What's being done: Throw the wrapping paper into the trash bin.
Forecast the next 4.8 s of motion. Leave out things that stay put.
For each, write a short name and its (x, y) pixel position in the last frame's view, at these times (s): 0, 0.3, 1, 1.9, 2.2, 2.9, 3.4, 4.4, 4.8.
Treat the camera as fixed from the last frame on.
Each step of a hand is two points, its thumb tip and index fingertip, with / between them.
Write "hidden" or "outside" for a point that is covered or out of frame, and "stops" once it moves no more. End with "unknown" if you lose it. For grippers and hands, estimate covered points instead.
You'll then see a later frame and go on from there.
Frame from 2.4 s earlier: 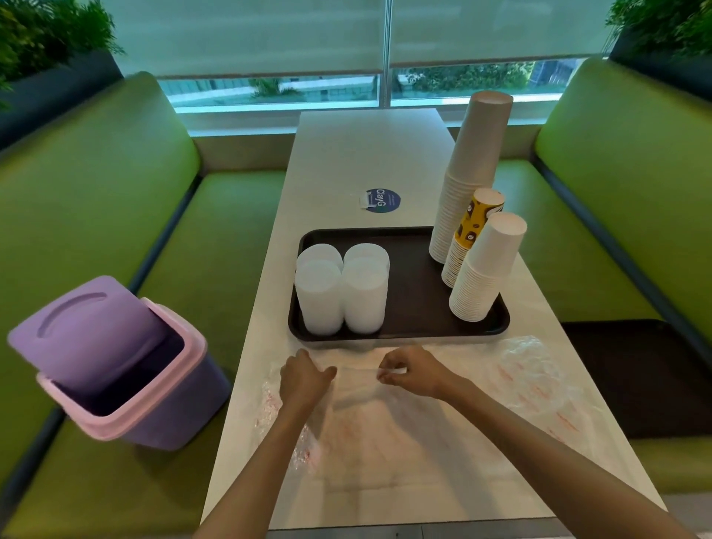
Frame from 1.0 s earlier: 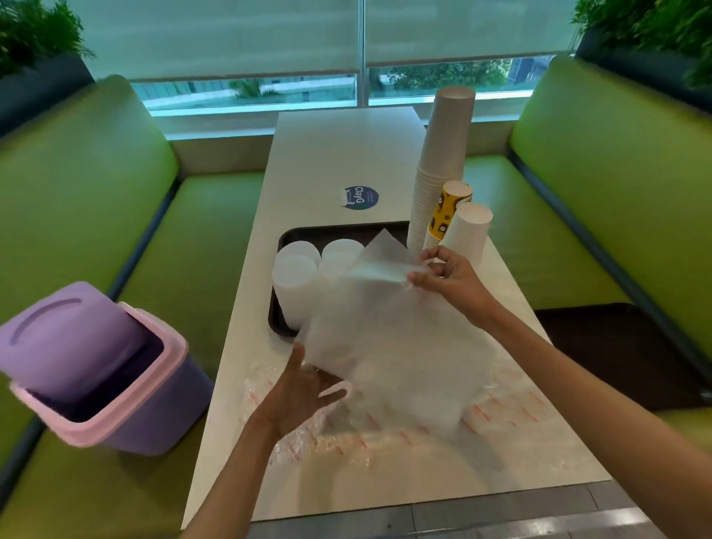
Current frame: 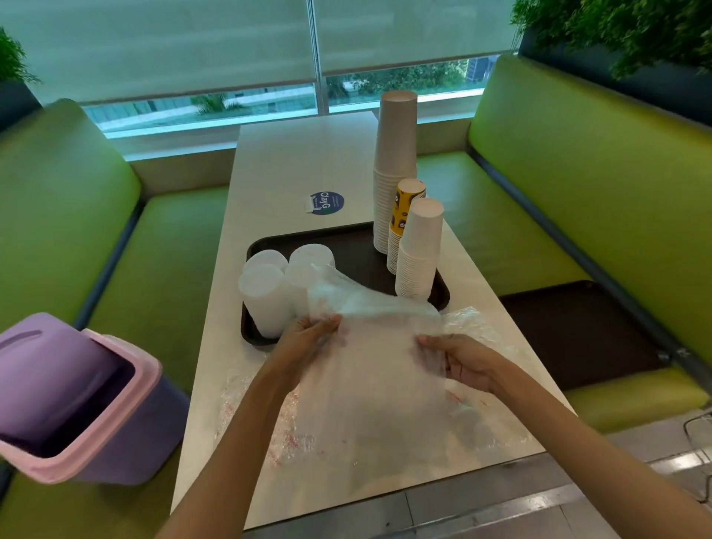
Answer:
white translucent wrapping sheet: (373, 361) (381, 358) (382, 324) (361, 249) (364, 276) (344, 286) (325, 283) (276, 293) (232, 309)
left hand: (341, 314)/(346, 325) (337, 336)/(341, 336) (327, 285)/(328, 292) (289, 202)/(284, 204) (298, 234)/(295, 236) (296, 291)/(294, 284) (268, 287)/(271, 275) (181, 236)/(204, 245) (216, 304)/(212, 293)
right hand: (418, 342)/(410, 343) (425, 321)/(417, 324) (431, 268)/(428, 286) (435, 165)/(431, 200) (426, 223)/(389, 248) (373, 276)/(372, 267) (377, 281)/(365, 273) (279, 297)/(272, 288) (226, 300)/(222, 287)

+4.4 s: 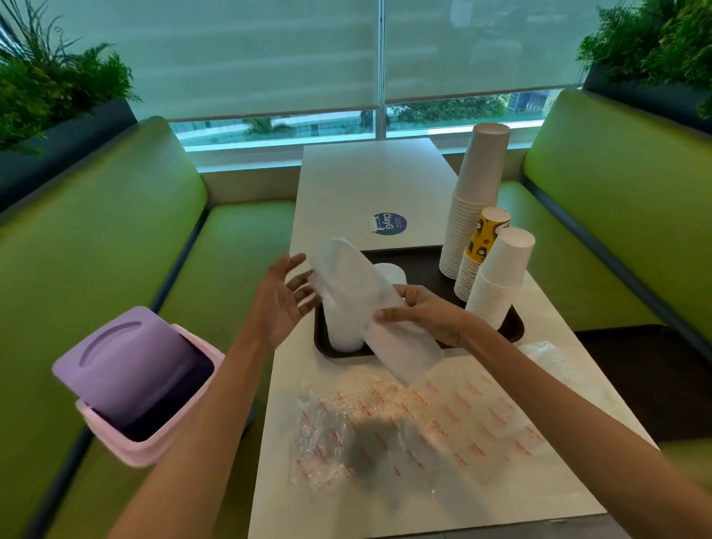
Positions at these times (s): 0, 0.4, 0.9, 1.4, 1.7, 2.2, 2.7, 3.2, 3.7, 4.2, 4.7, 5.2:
white translucent wrapping sheet: (370, 309) (326, 321) (249, 336) (191, 380) (160, 378) (178, 393) hidden hidden hidden hidden hidden hidden
clear plastic wrapper with red print: (428, 422) (428, 422) (428, 422) (428, 422) (428, 422) (428, 422) (428, 422) (428, 422) (428, 422) (439, 428) (445, 424) (432, 425)
left hand: (295, 249)/(308, 258) (312, 314)/(309, 303) (232, 339)/(235, 325) (150, 380)/(163, 370) (148, 365)/(126, 347) (158, 403)/(161, 390) (169, 402)/(146, 386) (215, 368)/(212, 351) (354, 385)/(352, 364) (384, 418)/(366, 376) (381, 401)/(374, 379) (336, 372)/(340, 371)
right hand: (375, 313)/(366, 303) (323, 311)/(318, 298) (266, 329)/(254, 323) (200, 366)/(203, 349) (174, 360)/(168, 356) (187, 386)/(183, 384) (183, 396)/(171, 358) (248, 369)/(237, 370) (383, 379)/(376, 372) (407, 407)/(396, 376) (403, 390)/(394, 373) (420, 377)/(418, 375)

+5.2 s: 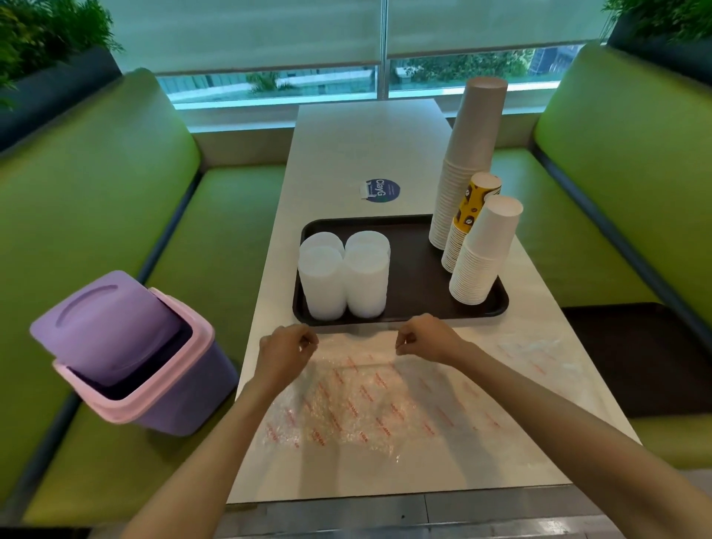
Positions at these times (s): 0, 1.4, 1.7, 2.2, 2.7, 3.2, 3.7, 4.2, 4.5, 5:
clear plastic wrapper with red print: (412, 395) (427, 401) (425, 399) (429, 402) (415, 400) (400, 397) (404, 398) (403, 358) (441, 279) (467, 286)
left hand: (312, 340)/(315, 340) (299, 361)/(303, 349) (301, 345)/(305, 336) (311, 383)/(305, 349) (306, 351)/(308, 349) (286, 339)/(291, 340) (309, 342)/(304, 340) (298, 250)/(302, 240) (286, 189)/(290, 195) (406, 209)/(414, 212)
right hand: (397, 348)/(396, 346) (378, 377)/(370, 376) (382, 380)/(377, 378) (378, 382)/(374, 378) (371, 375)/(369, 372) (367, 353)/(363, 353) (368, 348)/(363, 344) (423, 311)/(419, 319) (464, 234)/(456, 243) (487, 149)/(474, 153)

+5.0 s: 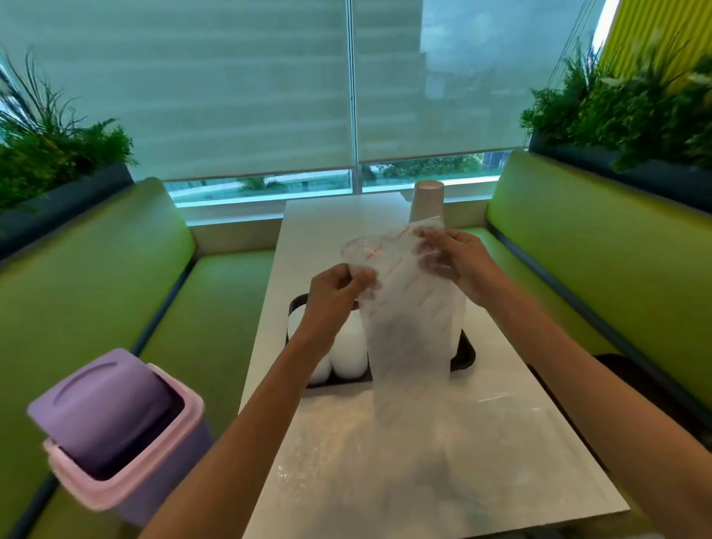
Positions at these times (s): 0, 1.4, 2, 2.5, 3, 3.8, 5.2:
clear plastic wrapper with red print: (406, 317) (390, 294) (389, 306) (383, 305) (382, 306) (371, 333) (377, 318)
left hand: (370, 274)/(376, 275) (350, 214)/(356, 221) (366, 248)/(365, 252) (357, 248)/(355, 247) (361, 265)/(341, 253) (341, 298)/(342, 296) (347, 312)/(348, 302)
right hand: (423, 231)/(414, 234) (418, 214)/(413, 219) (422, 232)/(418, 233) (401, 271)/(397, 266) (405, 271)/(400, 265) (409, 285)/(393, 268) (394, 314)/(389, 303)

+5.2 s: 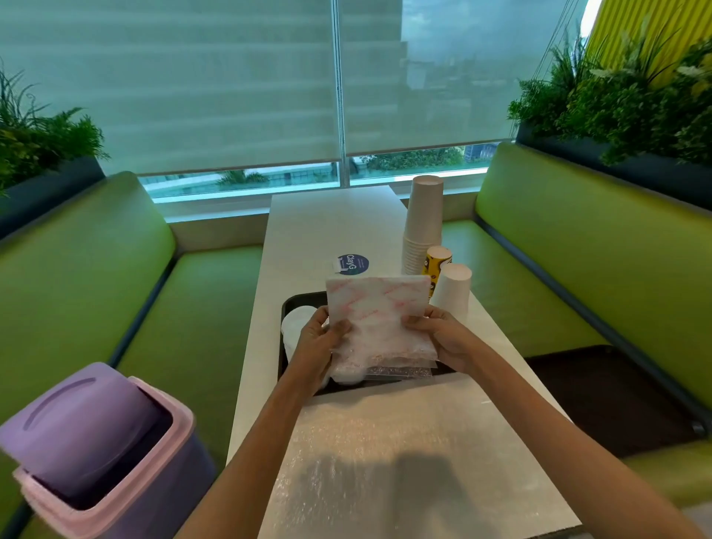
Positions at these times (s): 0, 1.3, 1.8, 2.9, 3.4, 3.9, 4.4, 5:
clear plastic wrapper with red print: (380, 326) (261, 343) (135, 397) (133, 458) hidden hidden hidden hidden
left hand: (349, 321)/(350, 309) (225, 405)/(229, 384) (126, 403)/(116, 403) (121, 464)/(106, 457) (158, 426)/(147, 413) (297, 416)/(294, 388) (352, 424)/(345, 397) (340, 422)/(340, 408)
right hand: (399, 321)/(392, 309) (280, 326)/(280, 315) (131, 389)/(123, 375) (143, 453)/(132, 421) (186, 422)/(178, 421) (344, 417)/(337, 413) (388, 423)/(383, 399) (392, 416)/(393, 410)

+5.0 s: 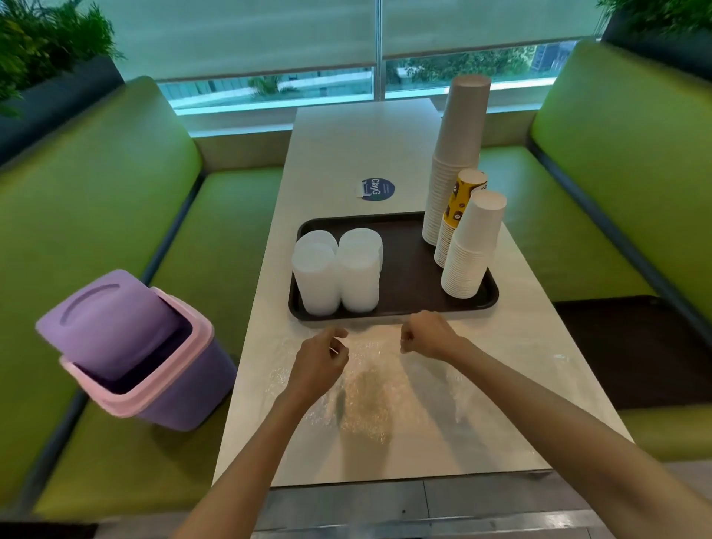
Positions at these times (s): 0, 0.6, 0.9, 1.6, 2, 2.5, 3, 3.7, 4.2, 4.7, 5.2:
plain clear plastic wrapper: (417, 383) (424, 338) (435, 292) (428, 250) (418, 205) (404, 203) (396, 231) (380, 251) (385, 256) (379, 261) (380, 248)
left hand: (344, 345)/(346, 333) (349, 278)/(356, 295) (334, 222)/(346, 264) (375, 167)/(369, 169) (370, 103)/(369, 114) (356, 90)/(353, 106) (362, 198)/(363, 192) (333, 218)/(334, 211) (317, 197)/(332, 188) (339, 248)/(341, 253) (334, 252)/(342, 242)
right hand: (399, 345)/(401, 339) (423, 265)/(416, 270) (446, 198)/(442, 199) (497, 133)/(499, 143) (509, 88)/(500, 113) (435, 164)/(430, 160) (430, 184)/(418, 176) (432, 201)/(418, 172) (406, 228)/(403, 229) (396, 236)/(389, 234) (411, 244)/(400, 240)

